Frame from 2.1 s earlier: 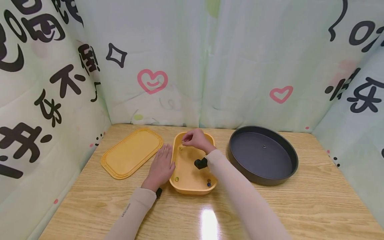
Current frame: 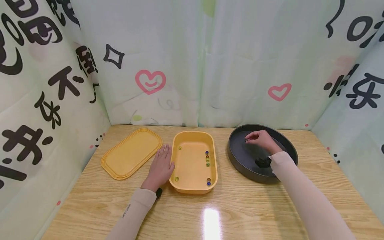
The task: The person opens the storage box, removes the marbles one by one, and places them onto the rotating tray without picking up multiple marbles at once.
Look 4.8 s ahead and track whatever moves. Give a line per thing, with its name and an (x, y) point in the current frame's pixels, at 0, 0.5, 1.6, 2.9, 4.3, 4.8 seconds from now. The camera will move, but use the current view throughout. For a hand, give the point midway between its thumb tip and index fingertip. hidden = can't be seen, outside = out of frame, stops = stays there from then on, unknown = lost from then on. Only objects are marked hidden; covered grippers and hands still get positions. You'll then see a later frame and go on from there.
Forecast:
dark teal glass marble: (246, 140) (246, 144) (250, 151) (250, 151) (250, 151) hidden
right hand: (249, 140) (250, 144) (254, 137) (187, 134) (185, 148) (184, 148)

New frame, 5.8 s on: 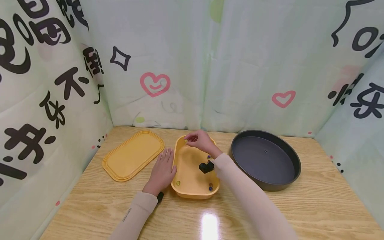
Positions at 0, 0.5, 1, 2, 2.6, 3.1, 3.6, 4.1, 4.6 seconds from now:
yellow glass marble: (187, 141) (201, 139) (227, 140) (258, 149) (256, 153) (255, 154) (249, 161) stops
right hand: (191, 141) (204, 140) (230, 140) (260, 149) (259, 153) (261, 153) (256, 142) (227, 139) (198, 149)

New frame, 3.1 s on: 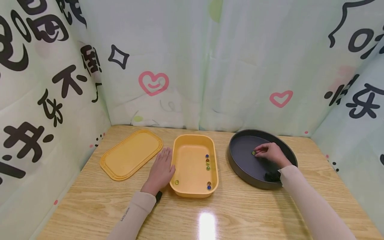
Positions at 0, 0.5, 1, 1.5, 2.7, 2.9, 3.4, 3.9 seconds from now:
right hand: (259, 152) (254, 141) (226, 138) (197, 148) (183, 175) (183, 177) (184, 185) (185, 189)

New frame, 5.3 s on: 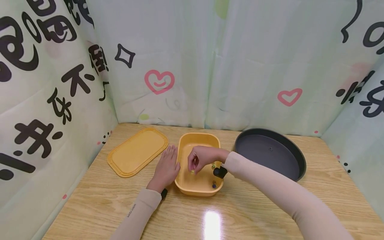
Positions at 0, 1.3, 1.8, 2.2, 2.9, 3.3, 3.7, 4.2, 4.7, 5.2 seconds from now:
yellow glass marble: (193, 172) (247, 139) (260, 137) (259, 139) (259, 142) (258, 141) (253, 147) stops
right hand: (197, 171) (252, 140) (264, 137) (264, 139) (264, 142) (264, 142) (265, 140) (267, 133) (277, 134) (295, 144)

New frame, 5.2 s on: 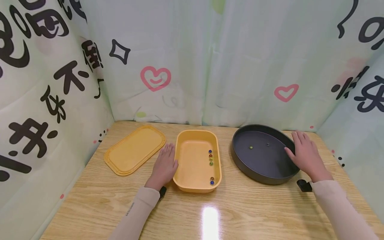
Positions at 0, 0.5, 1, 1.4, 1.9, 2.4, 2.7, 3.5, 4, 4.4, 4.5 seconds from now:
right hand: (291, 139) (294, 144) (290, 145) (288, 146) (294, 145) (298, 150) stops

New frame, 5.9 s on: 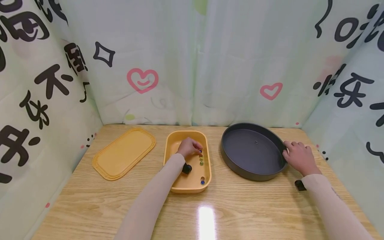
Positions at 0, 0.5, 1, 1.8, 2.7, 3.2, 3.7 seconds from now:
blue glass marble: (200, 152) (200, 151) (200, 150) (202, 144) (229, 126) (242, 124) (246, 131)
left hand: (206, 151) (206, 151) (206, 150) (207, 145) (234, 128) (246, 126) (250, 132)

